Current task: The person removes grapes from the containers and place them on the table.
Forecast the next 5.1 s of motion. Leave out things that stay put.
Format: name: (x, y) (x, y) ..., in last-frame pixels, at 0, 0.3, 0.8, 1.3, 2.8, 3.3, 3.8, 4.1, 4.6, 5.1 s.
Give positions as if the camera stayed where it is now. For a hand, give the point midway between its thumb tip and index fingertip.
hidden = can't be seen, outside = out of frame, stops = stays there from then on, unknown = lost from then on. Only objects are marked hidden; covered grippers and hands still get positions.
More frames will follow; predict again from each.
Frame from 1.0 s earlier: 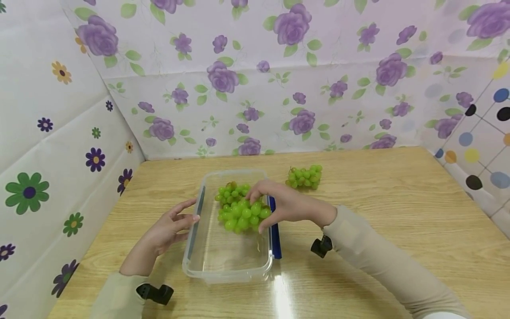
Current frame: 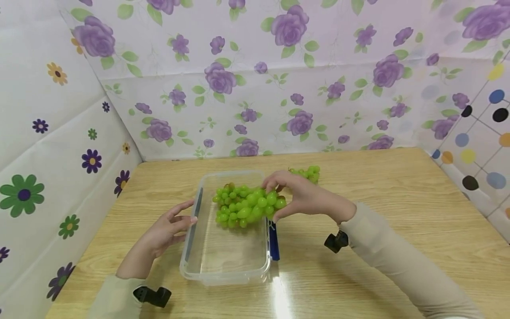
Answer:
small bunch of green grapes: (263, 203) (272, 198) (288, 195) (300, 194) (313, 197) (315, 198) (312, 202) (310, 203) (306, 208) (306, 210)
right hand: (268, 207) (275, 202) (289, 198) (301, 196) (314, 199) (314, 201) (309, 204) (307, 205) (301, 208) (300, 209)

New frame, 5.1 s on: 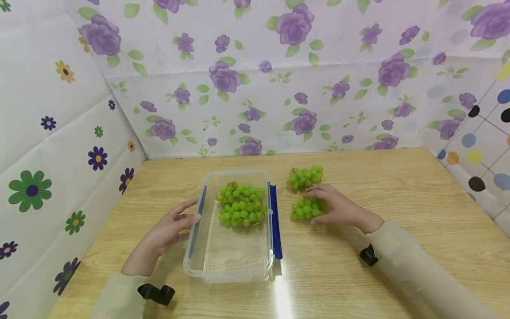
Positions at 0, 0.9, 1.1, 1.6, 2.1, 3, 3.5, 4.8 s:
right hand: (303, 208) (308, 212) (309, 213) (306, 210) (302, 207) (302, 201) (298, 194) (258, 190)

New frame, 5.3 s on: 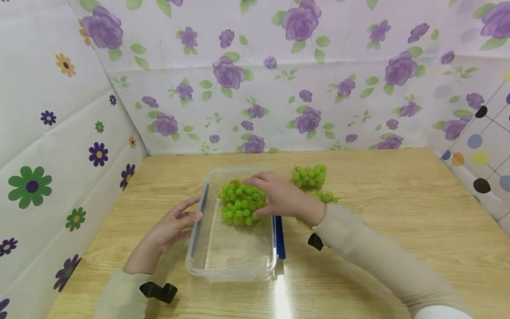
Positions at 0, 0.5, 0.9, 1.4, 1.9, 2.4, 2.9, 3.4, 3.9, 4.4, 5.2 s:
right hand: (245, 198) (238, 205) (235, 210) (235, 213) (236, 217) (237, 215) stops

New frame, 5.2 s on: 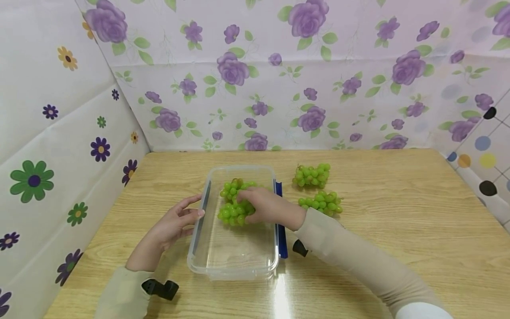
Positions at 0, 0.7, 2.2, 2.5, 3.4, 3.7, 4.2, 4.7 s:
large bunch of green grapes: (240, 212) (238, 208) (237, 201) (238, 200) (245, 195) (247, 192) (250, 189) (256, 187)
right hand: (239, 211) (239, 208) (241, 201) (241, 199) (247, 194) (250, 191) (253, 188) (259, 185)

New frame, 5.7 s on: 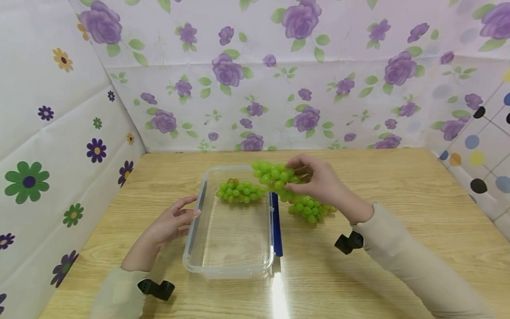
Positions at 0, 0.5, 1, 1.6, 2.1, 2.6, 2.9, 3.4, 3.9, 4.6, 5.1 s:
large bunch of green grapes: (277, 179) (291, 182) (299, 188) (306, 201) (311, 215) (316, 231) (318, 239) (320, 247) stops
right hand: (282, 178) (297, 182) (305, 187) (312, 198) (315, 210) (319, 224) (320, 231) (320, 240) (319, 241) (320, 238) (322, 235)

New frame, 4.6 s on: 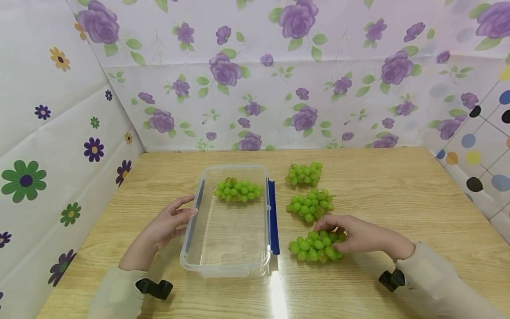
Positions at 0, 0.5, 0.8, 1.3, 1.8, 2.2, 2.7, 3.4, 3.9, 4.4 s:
right hand: (318, 236) (319, 234) (318, 233) (313, 222) (302, 214) (286, 208) (264, 202) (247, 197) (239, 193) (236, 190)

